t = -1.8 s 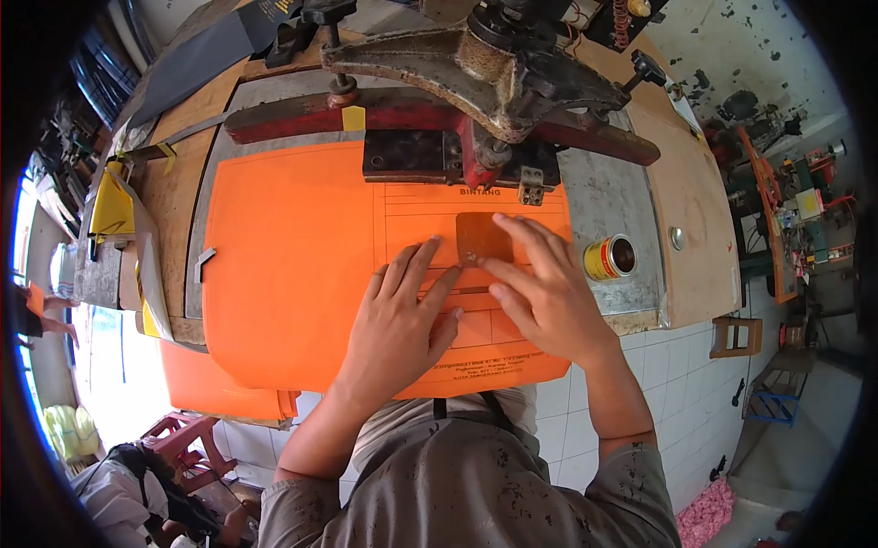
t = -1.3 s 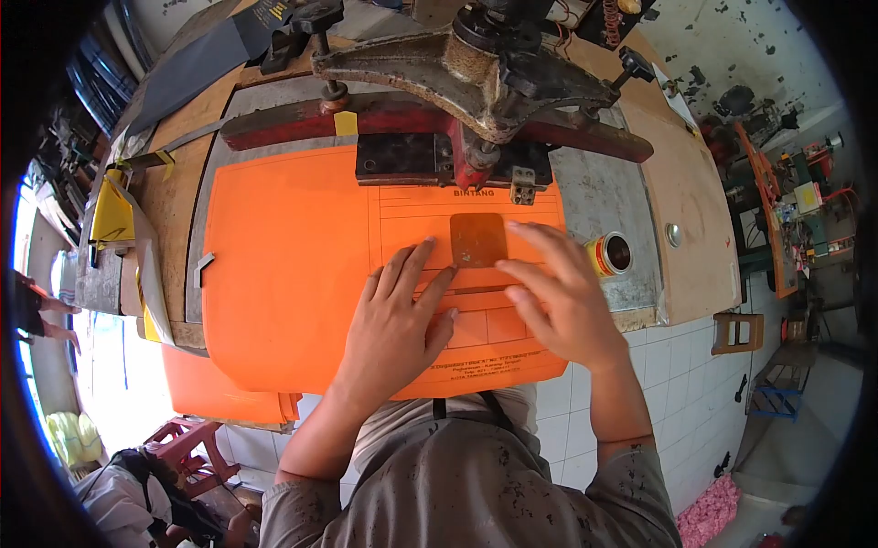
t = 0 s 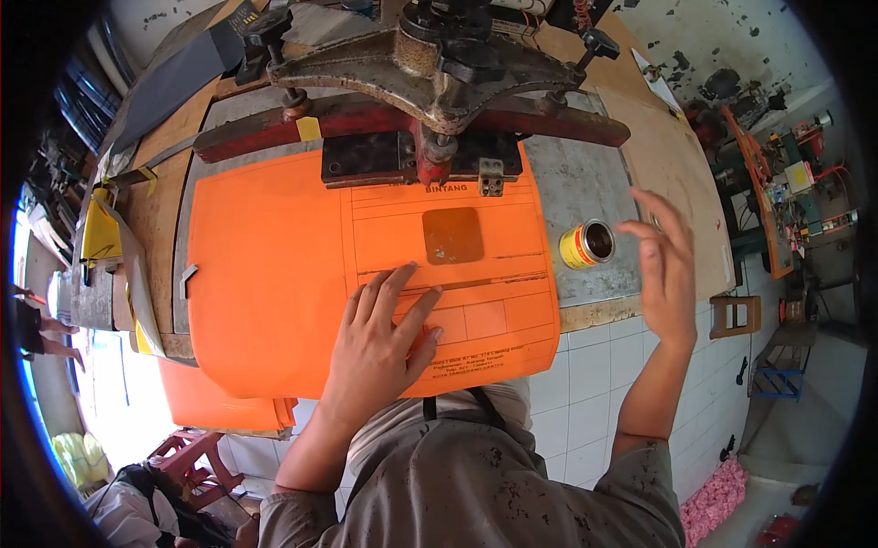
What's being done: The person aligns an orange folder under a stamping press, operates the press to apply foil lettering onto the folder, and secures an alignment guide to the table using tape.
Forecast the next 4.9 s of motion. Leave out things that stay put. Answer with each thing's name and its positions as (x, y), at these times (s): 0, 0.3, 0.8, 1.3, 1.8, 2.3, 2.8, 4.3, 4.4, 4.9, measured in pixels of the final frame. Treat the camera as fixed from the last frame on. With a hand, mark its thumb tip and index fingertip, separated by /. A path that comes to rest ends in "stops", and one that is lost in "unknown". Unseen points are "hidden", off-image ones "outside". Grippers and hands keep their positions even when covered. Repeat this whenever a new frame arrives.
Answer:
left hand: (428, 331)/(434, 291) (431, 330)/(436, 290) (432, 328)/(435, 290) (430, 331)/(429, 286) (426, 333)/(425, 288) (424, 332)/(423, 291) (421, 333)/(420, 294) (414, 332)/(415, 295) (414, 330)/(417, 294) (418, 325)/(422, 293)
right hand: (649, 237)/(627, 228) (752, 244)/(710, 203) (734, 227)/(696, 204) (761, 228)/(702, 210) (693, 229)/(643, 213) (574, 309)/(533, 283) (509, 307)/(494, 287) (442, 340)/(455, 292) (444, 338)/(460, 291) (472, 335)/(488, 289)

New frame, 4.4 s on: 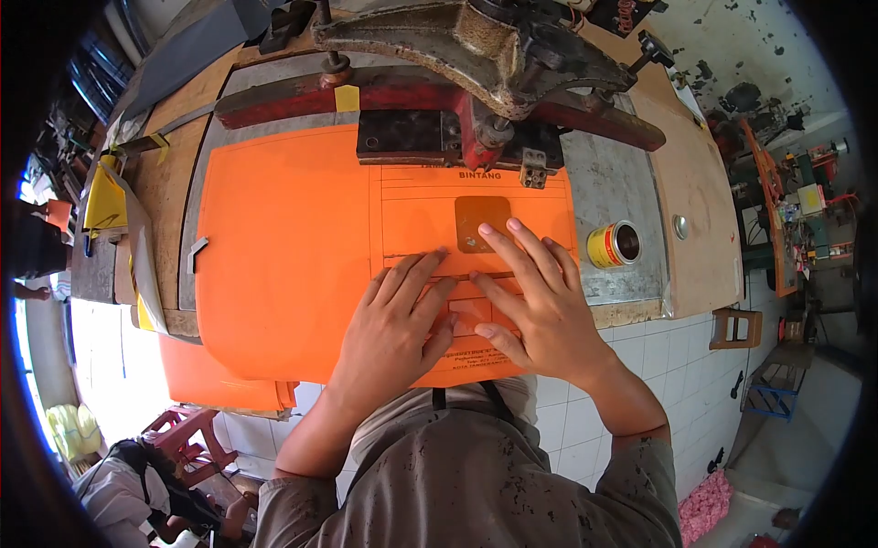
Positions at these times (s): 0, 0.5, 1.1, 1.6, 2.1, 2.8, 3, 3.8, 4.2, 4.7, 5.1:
left hand: (440, 320)/(447, 283) (445, 314)/(452, 281) (442, 316)/(451, 282) (440, 321)/(452, 281) (443, 317)/(451, 283) (451, 306)/(445, 263) (453, 304)/(447, 261) (456, 301)/(449, 258) (455, 301)/(449, 260) (453, 304)/(455, 259) (448, 305)/(453, 260)
right hand: (474, 330)/(490, 282) (501, 328)/(518, 282) (513, 327)/(530, 282) (470, 340)/(490, 288) (522, 296)/(524, 248) (458, 254)/(476, 203) (456, 257)/(473, 206) (456, 244)/(477, 202) (461, 252)/(479, 208) (652, 250)/(636, 246) (655, 249)/(636, 243)

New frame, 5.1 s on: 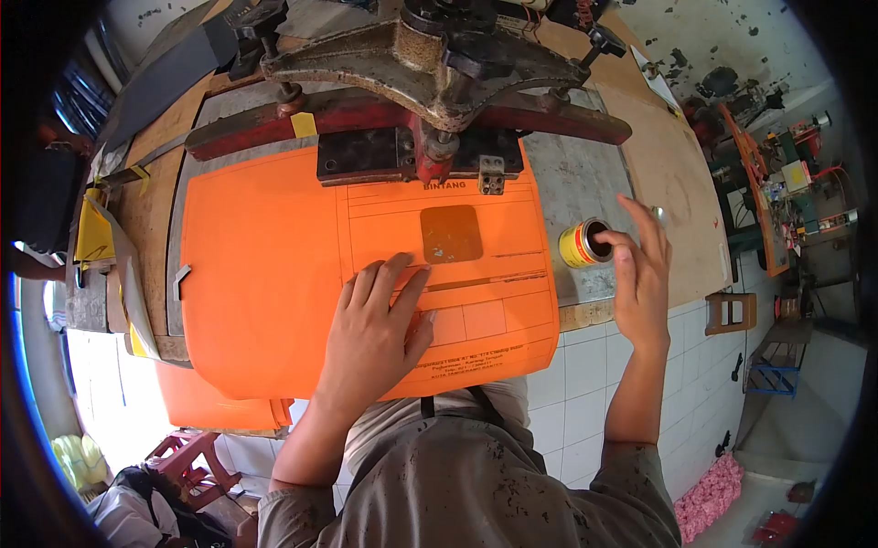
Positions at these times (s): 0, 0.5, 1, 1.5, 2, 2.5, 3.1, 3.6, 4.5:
right hand: (625, 244)/(608, 240) (630, 244)/(611, 238) (648, 239)/(625, 231) (679, 241)/(639, 210) (483, 230)/(471, 216) (478, 236)/(471, 216) (463, 251)/(462, 220) (456, 248)/(459, 214) (465, 279)/(459, 249)

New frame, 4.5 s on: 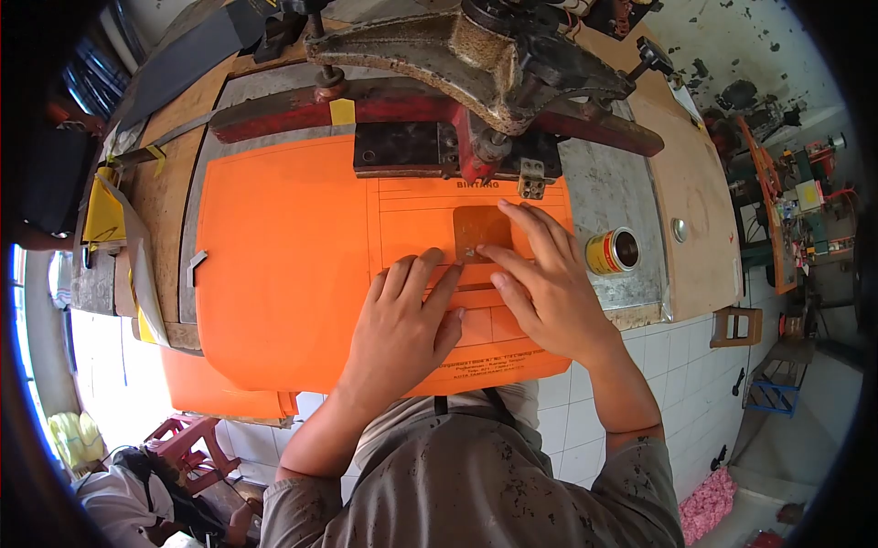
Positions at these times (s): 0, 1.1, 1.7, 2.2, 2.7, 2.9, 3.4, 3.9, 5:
small yellow tin can: (612, 251) (612, 251) (612, 251) (612, 251) (655, 245) (713, 239) (704, 243) stops
white cloth rag: (123, 141) (123, 141) (123, 141) (123, 141) (123, 141) (123, 141) (123, 141) (127, 141) (396, 493)
left hand: (452, 312)/(453, 268) (451, 310)/(452, 268) (449, 310)/(453, 268) (446, 316)/(452, 270) (360, 351)/(351, 300) (313, 359)/(299, 316) (143, 170)/(141, 151) (117, 143)/(115, 136) (337, 499)/(320, 397)
right hand: (497, 281)/(492, 250) (500, 297)/(498, 260) (510, 300)/(515, 264) (616, 280)/(662, 227) (643, 257)/(724, 226) (702, 240)/(760, 233) (702, 268)/(737, 267) (684, 298)/(713, 294) (431, 530)/(411, 477)

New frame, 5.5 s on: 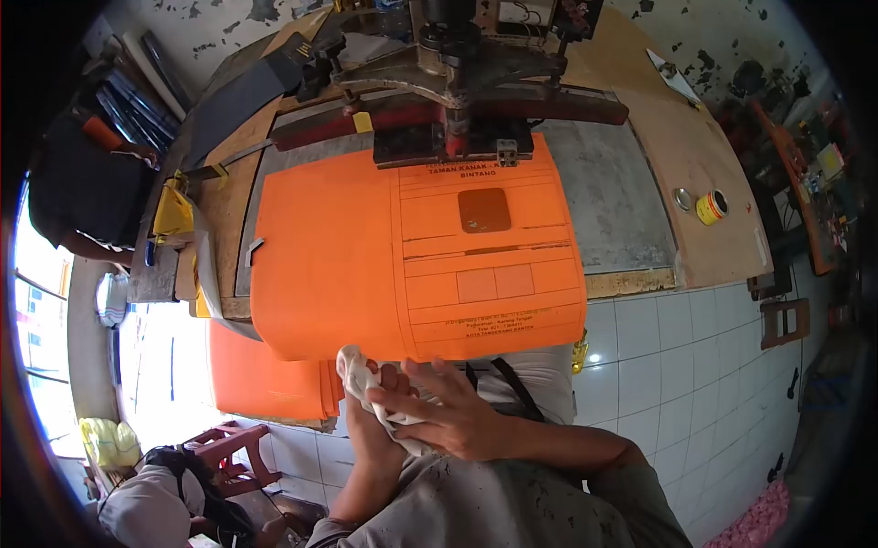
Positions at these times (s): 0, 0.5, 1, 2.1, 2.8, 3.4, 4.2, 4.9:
white cloth rag: (381, 397) (366, 388) (439, 405) (139, 285) (265, 361) stops
small grey alignment guide: (255, 248) (255, 248) (255, 248) (255, 248) (218, 218) (183, 197) hidden hidden
left hand: (347, 367)/(373, 370) (328, 353)/(355, 347) (435, 393)/(450, 376) (167, 249)/(147, 229) (217, 224)/(221, 214) (215, 205)/(216, 200) (257, 209)/(255, 207) (263, 203)/(256, 199)
right hand: (401, 439)/(395, 422) (415, 438)/(419, 421) (439, 449)/(416, 431) (605, 283)/(613, 257) (610, 256)/(618, 235) (555, 164)/(563, 156) (550, 167)/(555, 155) (549, 167)/(552, 155)

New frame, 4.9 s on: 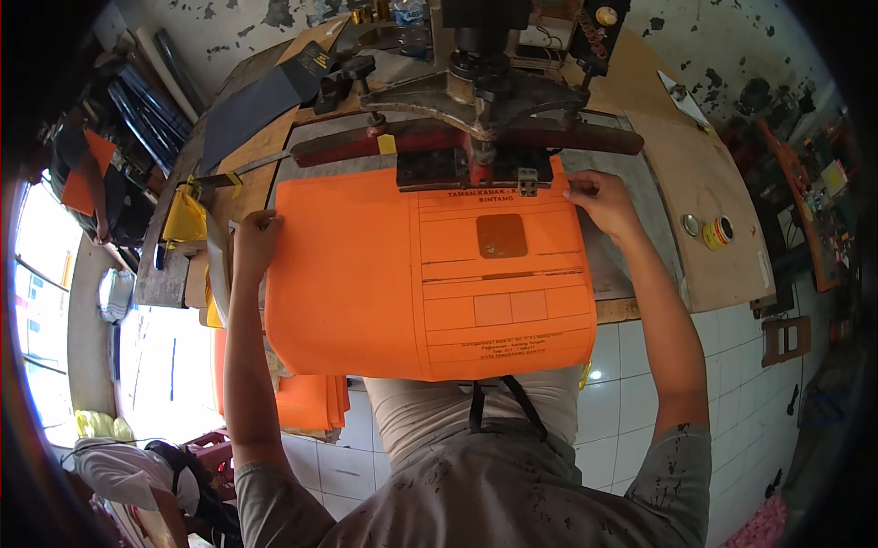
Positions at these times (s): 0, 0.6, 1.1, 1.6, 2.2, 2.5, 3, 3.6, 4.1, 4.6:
orange printed folder: (427, 274) (415, 267) (399, 252) (389, 240) (382, 244) (378, 242) (373, 231) (382, 227) (385, 225) (404, 223)
left hand: (279, 216)/(271, 212) (274, 206)/(266, 196) (275, 178)/(267, 168) (271, 168)/(266, 156) (267, 170)/(265, 157) (265, 168)/(257, 157) (267, 163)/(258, 156) (273, 160)/(271, 151) (271, 162)/(263, 154) (332, 285)/(324, 256)
right hand: (564, 194)/(567, 181) (559, 179)/(562, 170) (540, 158)/(542, 145) (537, 137)/(536, 129) (575, 247)/(571, 220) (568, 287)/(568, 251) (566, 283)/(565, 250) (568, 272)/(566, 238) stops

